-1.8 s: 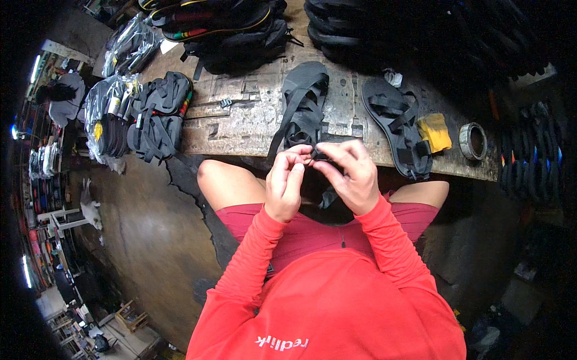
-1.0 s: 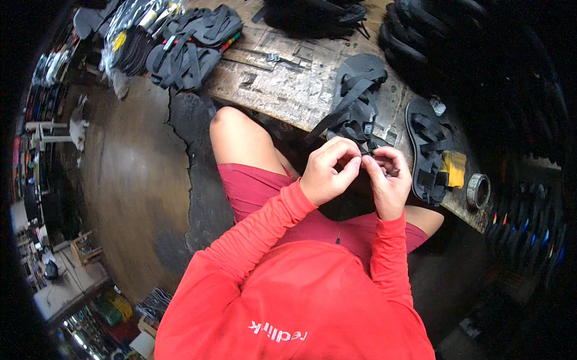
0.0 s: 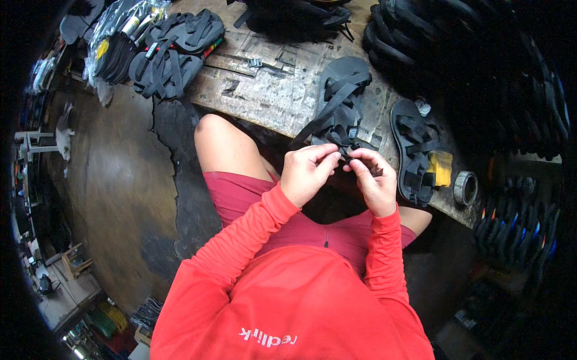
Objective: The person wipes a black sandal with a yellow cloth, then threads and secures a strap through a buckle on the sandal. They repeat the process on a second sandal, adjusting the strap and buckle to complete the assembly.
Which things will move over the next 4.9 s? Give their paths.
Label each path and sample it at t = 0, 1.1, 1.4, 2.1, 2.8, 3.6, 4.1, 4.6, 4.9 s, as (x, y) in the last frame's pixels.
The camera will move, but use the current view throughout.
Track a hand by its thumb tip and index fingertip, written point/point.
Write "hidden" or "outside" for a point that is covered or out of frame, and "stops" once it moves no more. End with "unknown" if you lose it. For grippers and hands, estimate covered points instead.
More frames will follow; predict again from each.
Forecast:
black strap sandal: (341, 103) (341, 108) (305, 91) (300, 102) (302, 102) (302, 102) (296, 104) (297, 111) (302, 112)
left hand: (334, 155)/(335, 150) (303, 173)/(317, 155) (237, 90)/(261, 76) (313, 118)/(315, 122) (323, 138)/(322, 124) (307, 122)/(301, 111) (252, 145)/(273, 170) (281, 83)/(272, 47) (265, 131)/(298, 97)
right hand: (353, 164)/(351, 154) (329, 181)/(337, 153) (345, 165)/(345, 133) (327, 139)/(338, 106) (343, 143)/(359, 116) (310, 152)/(318, 124) (293, 126)/(298, 105) (315, 122)/(314, 121) (395, 187)/(415, 178)

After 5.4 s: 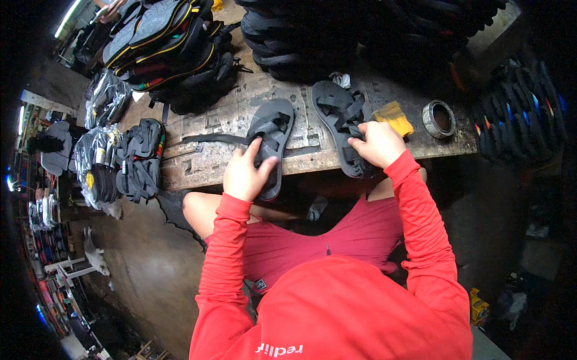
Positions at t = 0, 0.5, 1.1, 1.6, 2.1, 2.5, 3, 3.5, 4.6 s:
black strap sandal: (269, 144) (260, 143) (260, 143) (260, 143) (288, 123) (275, 129) (279, 120) (268, 127) outside
black strap sandal: (343, 126) (326, 131) (328, 128) (321, 133) (323, 133) (315, 132) (319, 127) (308, 134) outside
small thread snips: hidden hidden hidden hidden (369, 138) (378, 151) (384, 182) hidden hidden
left hand: (271, 159)/(258, 139) (272, 150)/(260, 138) (342, 184)/(337, 160) (262, 192)/(235, 168) (288, 172)/(290, 151) (278, 168)/(262, 147) (301, 154)/(282, 133) (279, 161)/(279, 153) (88, 16)/(93, 5)
right hand: (349, 143)/(358, 136) (372, 136)/(361, 145) (523, 299)/(485, 329) (517, 302)/(473, 332) (350, 132)/(354, 128) (363, 144)/(355, 147) (376, 181)/(379, 187) (367, 180)/(370, 185) (397, 184)/(399, 187)

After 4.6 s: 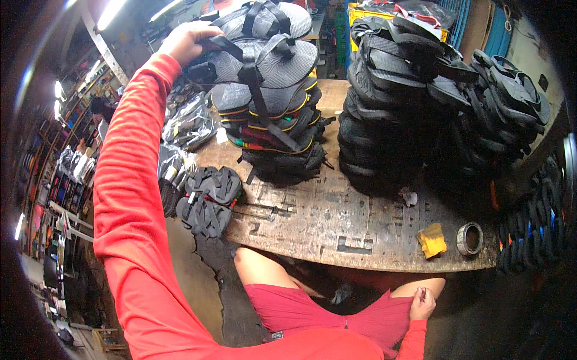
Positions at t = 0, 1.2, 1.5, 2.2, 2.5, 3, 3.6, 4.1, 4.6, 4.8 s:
black strap sandal: (260, 61) (270, 99) (270, 99) (270, 99) (270, 99) (270, 99) (270, 99) hidden hidden hidden
black strap sandal: (197, 198) (197, 198) (197, 198) (203, 185) (189, 179) (260, 235) (330, 220) (330, 233) (328, 227) (335, 229)
black strap sandal: (219, 202) (219, 202) (219, 202) (222, 194) (199, 193) (289, 244) (372, 226) stops
small thread snips: hidden hidden hidden hidden hidden (385, 281) hidden hidden (382, 296) (373, 280)
left hand: (213, 46)/(220, 37) (219, 198)/(209, 183) (237, 207)/(239, 187) (222, 198)/(232, 198) (192, 184)/(200, 186) (264, 186)/(266, 188) (324, 270)/(322, 243) (316, 295)/(301, 272) (333, 284)/(341, 264) (348, 280)/(355, 263)
right hand: (421, 289)/(421, 292) (424, 285)/(424, 288) (424, 287)/(425, 289) (422, 287)/(422, 288) (417, 289)/(418, 290) (375, 276)/(374, 268) (362, 257)/(385, 237) (408, 281)/(418, 269) (371, 302)/(369, 292) (374, 272)/(370, 265)

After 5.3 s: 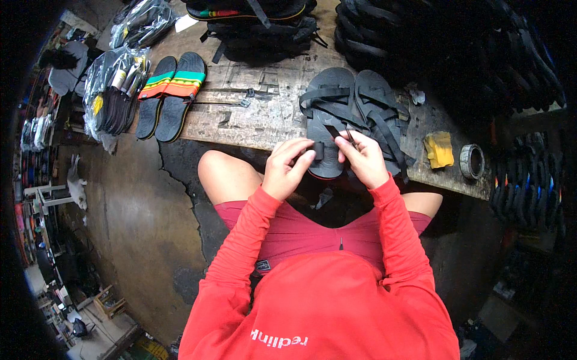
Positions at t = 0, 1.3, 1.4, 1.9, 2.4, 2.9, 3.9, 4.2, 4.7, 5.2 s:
black strap sandal: (327, 121) (326, 121) (327, 120) (327, 118) (329, 119) (328, 118) (315, 92) stops
small thread snips: (350, 139) hidden hidden hidden hidden hidden hidden hidden (402, 169) (397, 193)
left hand: (309, 156)/(306, 144) (310, 133)/(303, 136) (310, 133)/(304, 136) (306, 131)/(305, 135) (228, 136)/(234, 145) (266, 136)/(265, 140) (348, 173)/(342, 158) (351, 207)/(358, 185) (379, 159)/(390, 155) (385, 155)/(384, 144)
right hand: (339, 143)/(337, 142) (320, 163)/(319, 151) (318, 166)/(317, 151) (313, 165)/(310, 142) (324, 157)/(323, 146) (323, 155)/(325, 150) (373, 178)/(378, 167) (378, 172)/(381, 156) (393, 170)/(386, 161) (394, 180)/(395, 169)

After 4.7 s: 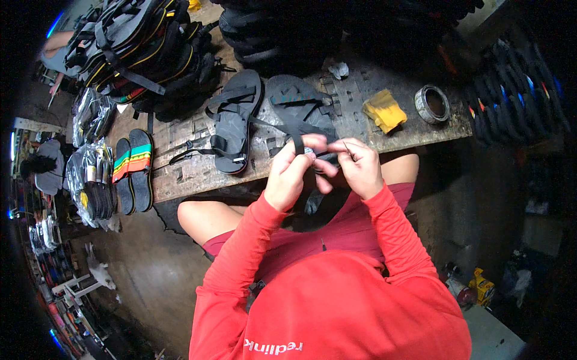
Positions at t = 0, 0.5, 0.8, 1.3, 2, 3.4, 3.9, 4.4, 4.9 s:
small thread snips: (348, 151) (352, 177) (357, 162) (351, 154) (349, 159) (396, 187) (412, 205) (384, 197) (375, 185)
left hand: (307, 156)/(319, 146) (324, 146)/(320, 135) (337, 135)/(332, 134) (284, 105)/(291, 112) (297, 168)/(292, 168) (326, 158)/(320, 153) (212, 162)/(209, 156) (198, 142)/(186, 143) (201, 139)/(197, 141)
right hand: (340, 156)/(328, 151) (343, 165)/(340, 154) (339, 154)/(345, 145) (331, 152)/(334, 150) (326, 163)/(324, 150) (380, 185)/(382, 190) (393, 208)/(395, 211) (361, 203)/(359, 192) (357, 190)/(354, 179)

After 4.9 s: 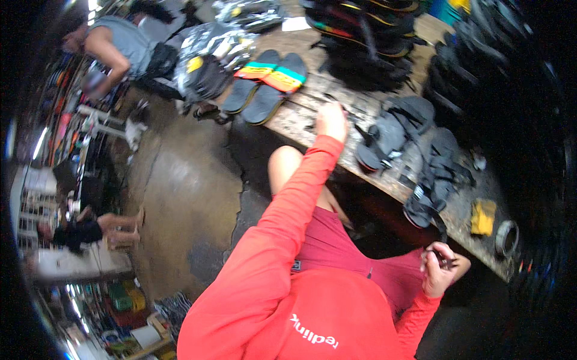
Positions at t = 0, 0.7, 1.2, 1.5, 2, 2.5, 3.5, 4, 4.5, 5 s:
small thread snips: (443, 261) (459, 253) (455, 252) (447, 244) (447, 239) (437, 251) (428, 260) (435, 264) (442, 269) (414, 243)
small black plastic buckle: hidden hidden hidden (391, 188) (425, 225) (416, 237) hidden hidden hidden (408, 210)
left hand: (344, 113)/(338, 111) (345, 111)/(343, 106) (328, 137)/(331, 138) (386, 184)/(387, 186) (420, 220)/(423, 222) (418, 231)/(420, 231) (398, 207)/(398, 197) (398, 235)/(399, 231) (400, 229)/(404, 219) (397, 202)/(403, 203)
right hand: (428, 255)/(435, 246) (442, 240)/(442, 234) (442, 239)/(444, 236) (434, 233)/(434, 225) (431, 229)/(429, 224) (420, 243)/(425, 233) (424, 245)/(435, 233) (403, 245)/(410, 229) (432, 254)/(433, 243) (417, 234)/(425, 223)

